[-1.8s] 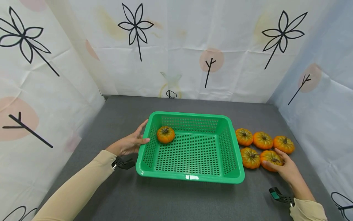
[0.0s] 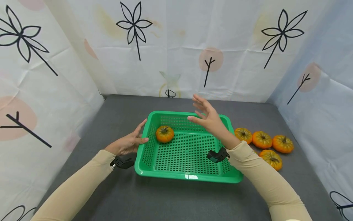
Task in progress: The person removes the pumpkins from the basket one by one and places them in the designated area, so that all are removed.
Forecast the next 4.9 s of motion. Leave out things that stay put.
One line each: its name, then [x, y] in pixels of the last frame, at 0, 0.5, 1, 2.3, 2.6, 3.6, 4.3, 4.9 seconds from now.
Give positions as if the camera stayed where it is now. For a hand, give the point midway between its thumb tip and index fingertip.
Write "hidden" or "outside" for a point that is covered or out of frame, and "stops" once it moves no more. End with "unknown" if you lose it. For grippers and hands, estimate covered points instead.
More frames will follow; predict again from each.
small orange pumpkin: [164, 134] [164, 134] [164, 133] [164, 137] [165, 136] [191, 121] [228, 118] [254, 127]
right hand: [190, 107] [165, 120] [160, 131] [160, 137] [160, 135] [186, 121] [225, 117] [252, 124]

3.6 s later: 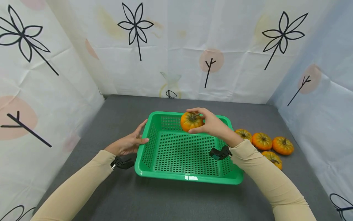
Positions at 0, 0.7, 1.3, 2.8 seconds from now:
small orange pumpkin: [191, 122] [229, 119] [255, 128] [298, 161]
right hand: [187, 121] [226, 118] [253, 125] [298, 154]

